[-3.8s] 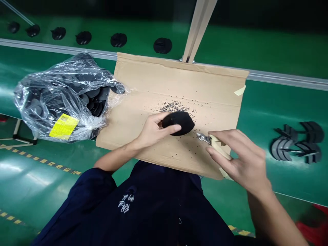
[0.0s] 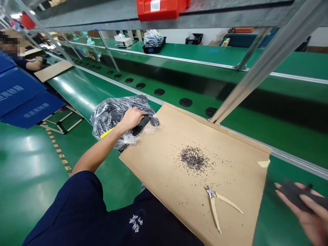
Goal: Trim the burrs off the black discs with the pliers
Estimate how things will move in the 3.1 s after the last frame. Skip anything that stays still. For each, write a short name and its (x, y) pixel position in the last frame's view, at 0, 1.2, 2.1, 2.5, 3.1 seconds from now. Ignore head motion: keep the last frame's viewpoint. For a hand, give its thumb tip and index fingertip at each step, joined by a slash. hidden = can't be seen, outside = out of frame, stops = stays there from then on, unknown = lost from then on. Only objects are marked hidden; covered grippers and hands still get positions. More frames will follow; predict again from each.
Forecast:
dark grey ridged disc: (300, 196) (209, 184) (211, 183) (209, 184) (205, 182)
left hand: (143, 116)/(142, 117) (195, 174)/(199, 177) (192, 179)/(200, 182) (192, 180)/(197, 183) (206, 184)/(201, 179)
right hand: (292, 180)/(299, 188) (209, 188)/(206, 186) (209, 185)/(206, 178) (208, 183)/(207, 179) (202, 182)/(205, 184)

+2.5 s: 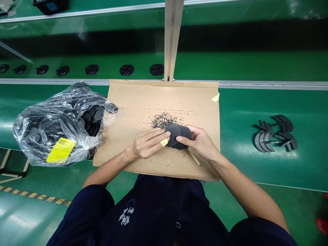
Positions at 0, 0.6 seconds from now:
left hand: (164, 142)/(170, 141) (175, 138)/(171, 136)

